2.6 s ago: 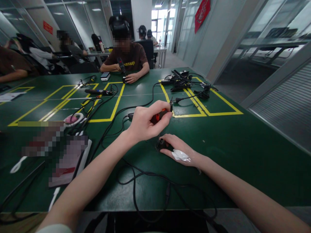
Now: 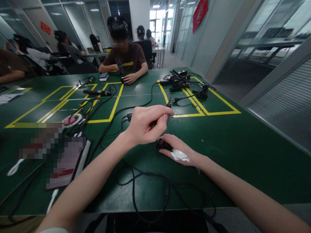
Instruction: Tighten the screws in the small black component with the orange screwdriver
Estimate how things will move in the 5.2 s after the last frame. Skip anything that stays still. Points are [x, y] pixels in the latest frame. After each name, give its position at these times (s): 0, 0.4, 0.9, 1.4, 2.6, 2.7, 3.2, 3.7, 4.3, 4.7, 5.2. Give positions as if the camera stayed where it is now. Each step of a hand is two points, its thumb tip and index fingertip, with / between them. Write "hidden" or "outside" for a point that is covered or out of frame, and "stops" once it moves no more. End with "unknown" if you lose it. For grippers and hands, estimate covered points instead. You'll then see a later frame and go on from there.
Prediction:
left hand: [165, 116]/[172, 119] [173, 118]/[163, 125] [171, 118]/[162, 125] [172, 116]/[173, 119] [168, 118]/[168, 123] [171, 119]/[167, 123] [170, 115]/[166, 119] [179, 121]/[177, 113] [168, 118]/[175, 117] [176, 121]/[168, 122] [167, 116]/[172, 119]

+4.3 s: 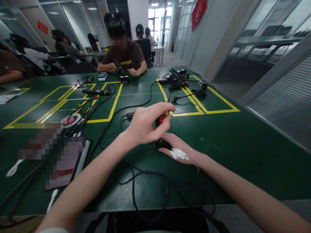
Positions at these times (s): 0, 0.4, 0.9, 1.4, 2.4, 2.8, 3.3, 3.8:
left hand: [167, 117]/[173, 115] [175, 119]/[167, 121] [166, 114]/[171, 118] [175, 117]/[170, 120] [167, 120]/[172, 115] [172, 118]/[166, 119] [171, 117]/[166, 120] [169, 120]/[172, 118]

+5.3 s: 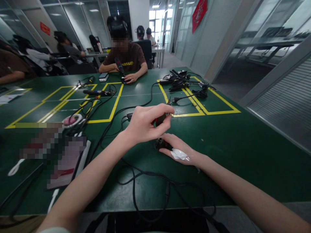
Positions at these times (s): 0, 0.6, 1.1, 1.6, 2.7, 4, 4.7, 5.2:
left hand: [168, 117]/[172, 118] [165, 118]/[177, 114] [166, 117]/[173, 117] [172, 117]/[169, 119] [165, 116]/[164, 122] [164, 116]/[164, 122] [169, 116]/[179, 109] [165, 115]/[182, 110]

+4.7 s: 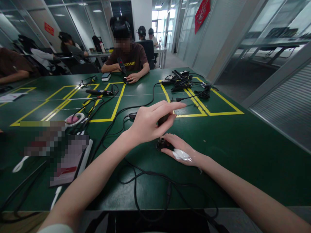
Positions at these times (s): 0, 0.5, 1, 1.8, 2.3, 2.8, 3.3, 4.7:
orange and black screwdriver: [163, 120] [160, 120] [162, 120] [161, 122] [162, 122] [162, 123] [161, 124] [159, 127]
left hand: [172, 116]/[182, 109] [168, 115]/[185, 110] [183, 121]/[171, 122] [176, 118]/[178, 119] [174, 116]/[183, 112] [170, 119]/[184, 113] [170, 120]/[181, 117] [169, 120]/[184, 115]

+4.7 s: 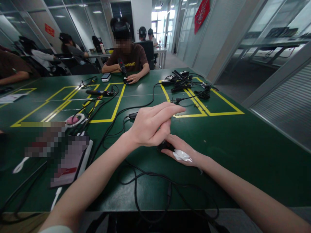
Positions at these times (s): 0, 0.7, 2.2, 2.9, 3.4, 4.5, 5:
orange and black screwdriver: [159, 128] [164, 123] [162, 132] hidden hidden [168, 126] [166, 127]
left hand: [170, 121]/[184, 115] [172, 119]/[175, 119] [171, 120]/[190, 117] [168, 120]/[191, 117] [167, 120]/[190, 117] [173, 124]/[183, 118] [179, 124]/[172, 123]

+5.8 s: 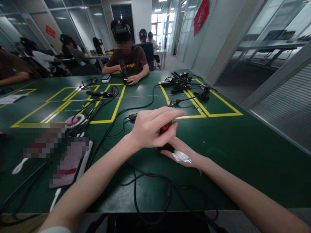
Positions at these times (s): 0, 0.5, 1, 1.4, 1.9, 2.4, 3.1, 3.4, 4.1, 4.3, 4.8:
orange and black screwdriver: [165, 129] [165, 129] [165, 128] [165, 127] [164, 128] [163, 127] [161, 120] [155, 123] [152, 126] [151, 126] [154, 124]
left hand: [173, 124]/[182, 119] [171, 123]/[184, 116] [173, 123]/[176, 120] [173, 126]/[175, 123] [172, 123]/[180, 118] [175, 121]/[169, 126] [176, 120]/[168, 115] [165, 127]/[164, 124] [157, 140]/[160, 139] stops

